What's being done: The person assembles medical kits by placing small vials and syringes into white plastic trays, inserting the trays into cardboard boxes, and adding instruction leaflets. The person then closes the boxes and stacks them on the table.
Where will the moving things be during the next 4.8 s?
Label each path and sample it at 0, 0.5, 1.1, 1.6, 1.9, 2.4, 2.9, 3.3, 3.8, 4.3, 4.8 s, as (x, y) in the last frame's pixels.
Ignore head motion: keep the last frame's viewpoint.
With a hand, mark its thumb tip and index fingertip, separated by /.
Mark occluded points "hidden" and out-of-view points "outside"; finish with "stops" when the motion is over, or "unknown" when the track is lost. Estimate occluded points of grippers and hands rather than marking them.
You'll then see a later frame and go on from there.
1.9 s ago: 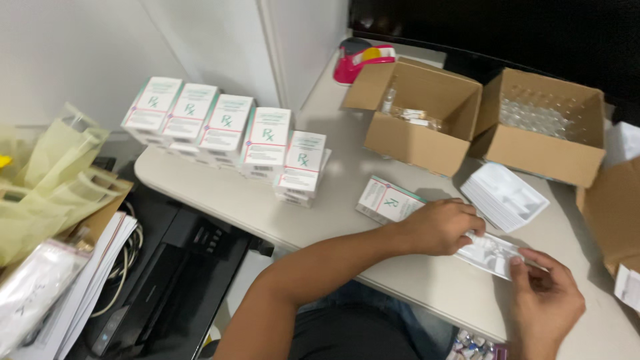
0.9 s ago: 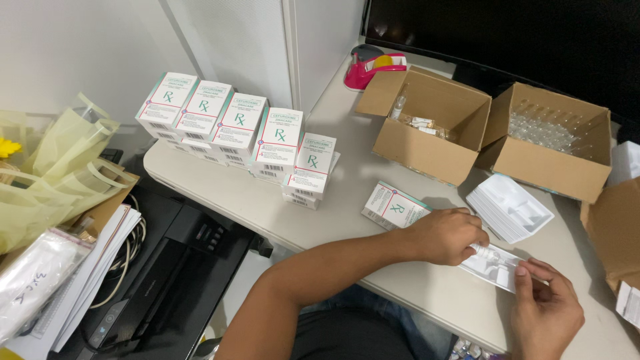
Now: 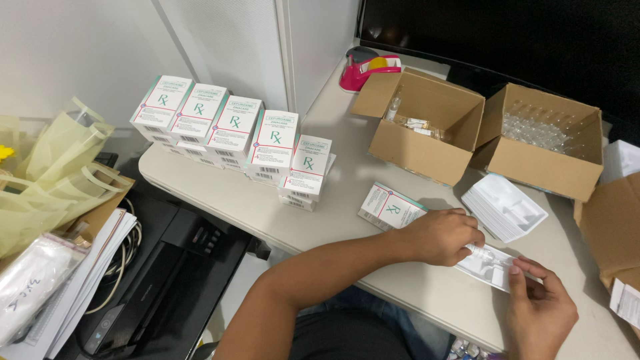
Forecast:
white plastic tray: (486, 265) (486, 267) (485, 265) (481, 262) (484, 258) (488, 254) (473, 245) stops
clear glass ampoule: (483, 254) (484, 256) (485, 254) hidden hidden hidden (471, 237) stops
left hand: (466, 254)/(476, 247) (467, 255)/(477, 247) (466, 253)/(478, 246) (466, 251)/(473, 251) (467, 269)/(473, 249) (468, 264)/(490, 240) (531, 343)/(561, 327) (537, 351)/(559, 343) (539, 352)/(559, 345) (532, 352)/(552, 346) (520, 351)/(537, 342)
right hand: (515, 268)/(518, 265) (514, 268)/(517, 267) (515, 266)/(518, 263) (506, 266)/(509, 261) (510, 265)/(512, 257) (524, 262)/(528, 252) outside outside (439, 334)/(440, 335) (431, 334)/(436, 331) (439, 328)/(445, 327)

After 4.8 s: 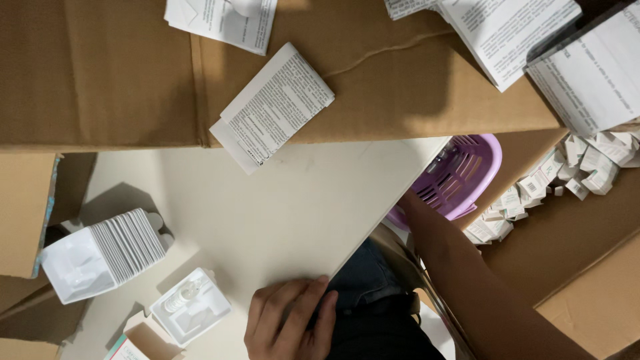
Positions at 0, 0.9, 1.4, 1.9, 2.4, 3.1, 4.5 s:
white plastic tray: (190, 306) (190, 306) (190, 306) (190, 306) (190, 306) (190, 306) (187, 319)
blue-capped vial: hidden hidden hidden hidden (398, 231) outside outside
left hand: (333, 290)/(322, 280) (334, 300)/(322, 289) (334, 314)/(324, 302) (332, 311)/(320, 300) (325, 340)/(309, 328) outside outside
right hand: (363, 161)/(365, 147) (374, 171)/(374, 157) (367, 180)/(366, 164) (382, 185)/(377, 173) (411, 245)/(382, 224) outside/(176, 359) outside

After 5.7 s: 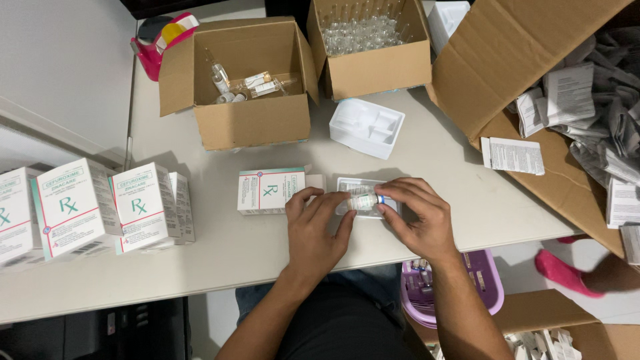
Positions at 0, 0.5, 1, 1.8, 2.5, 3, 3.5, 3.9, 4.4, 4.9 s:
blue-capped vial: (366, 201) (376, 191) (365, 204) (361, 205) (364, 205) (368, 200) (359, 198) (363, 195) hidden hidden
folded instruction leaflet: (513, 155) (513, 155) (513, 155) (513, 155) (513, 155) (513, 155) (513, 155) (527, 156) (360, 189) (362, 196)
left hand: (351, 212)/(347, 195) (364, 219)/(347, 188) (369, 220)/(351, 193) (367, 220)/(351, 195) (365, 216)/(354, 202) (323, 207)/(296, 163) (366, 229)/(356, 190) (363, 221)/(360, 206) (360, 224)/(329, 186) (360, 224)/(329, 189)
right hand: (377, 208)/(378, 189) (389, 201)/(396, 185) (378, 212)/(380, 199) (378, 209)/(377, 197) (371, 221)/(370, 200) (374, 210)/(382, 167) (392, 190)/(398, 169) (522, 167)/(526, 147) (373, 187)/(378, 159) (367, 192)/(379, 155)

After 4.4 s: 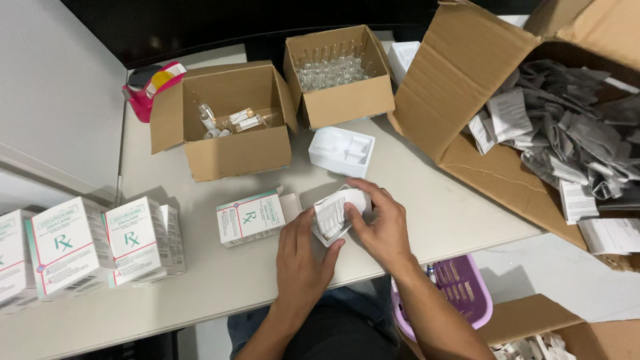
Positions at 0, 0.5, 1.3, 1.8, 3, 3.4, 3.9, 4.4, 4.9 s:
white and green Rx carton: (251, 217) (251, 217) (251, 217) (251, 217) (251, 217) (252, 217) (274, 233) (272, 232) (278, 229)
folded instruction leaflet: (340, 211) (339, 218) (333, 227) (326, 224) (332, 218) (332, 218) (329, 221) stops
left hand: (341, 242)/(308, 209) (340, 242)/(309, 212) (327, 239)/(320, 215) (316, 233)/(314, 211) (306, 222)/(283, 196) (294, 232)/(257, 196) (329, 247)/(285, 210) (321, 247)/(280, 209) (323, 253)/(288, 208)
right hand: (349, 207)/(351, 181) (344, 211)/(352, 178) (334, 229)/(332, 217) (335, 237)/(325, 208) (330, 242)/(320, 215) (336, 240)/(320, 213) (337, 242)/(319, 218) stops

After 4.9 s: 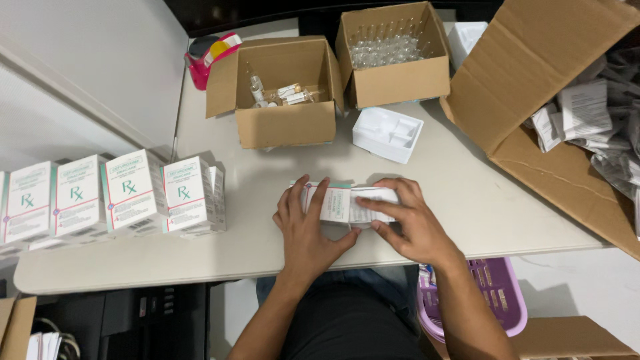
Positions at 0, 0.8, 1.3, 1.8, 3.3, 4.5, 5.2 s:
white plastic tray: (375, 206) (380, 204) (378, 202) (367, 197) (356, 210) (357, 212) hidden
white and green Rx carton: (321, 202) (327, 198) (329, 200) (325, 198) (341, 179) (347, 177) (351, 189)
folded instruction leaflet: (374, 205) (379, 202) (378, 200) (371, 196) (355, 211) (357, 209) hidden
left hand: (356, 234)/(328, 184) (354, 226)/(336, 195) (357, 227)/(337, 199) (353, 224)/(334, 195) (336, 221)/(336, 202) (348, 221)/(338, 205) (349, 225)/(343, 206)
right hand: (373, 226)/(359, 203) (371, 221)/(368, 195) (372, 215)/(367, 195) (392, 200)/(384, 178) (371, 224)/(373, 207) (374, 215)/(370, 201) (374, 221)/(373, 191)

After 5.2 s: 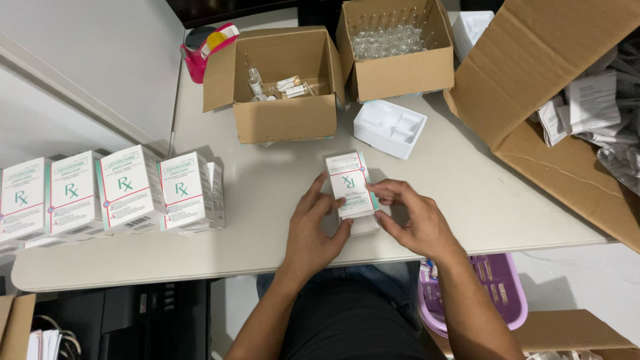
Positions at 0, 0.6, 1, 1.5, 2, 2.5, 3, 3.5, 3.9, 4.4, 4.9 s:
white and green Rx carton: (351, 185) (356, 187) (356, 189) (353, 184) (351, 185) (351, 185) (351, 185) (360, 193) (353, 195) (366, 224) (322, 222)
left hand: (349, 221)/(342, 201) (347, 225)/(345, 205) (343, 224)/(347, 202) (344, 220)/(347, 200) (352, 226)/(348, 199) (352, 224)/(346, 202) (353, 225)/(345, 205) (348, 223)/(344, 205) (344, 218)/(316, 186) (370, 251)/(346, 197) (342, 253)/(329, 222)
right hand: (375, 216)/(374, 186) (370, 220)/(375, 184) (367, 225)/(362, 196) (366, 237)/(361, 192) (372, 220)/(372, 207) (372, 225)/(371, 214) (368, 217)/(366, 196) (366, 234)/(368, 199) (373, 211)/(378, 176) (376, 217)/(380, 181) (370, 230)/(368, 208)

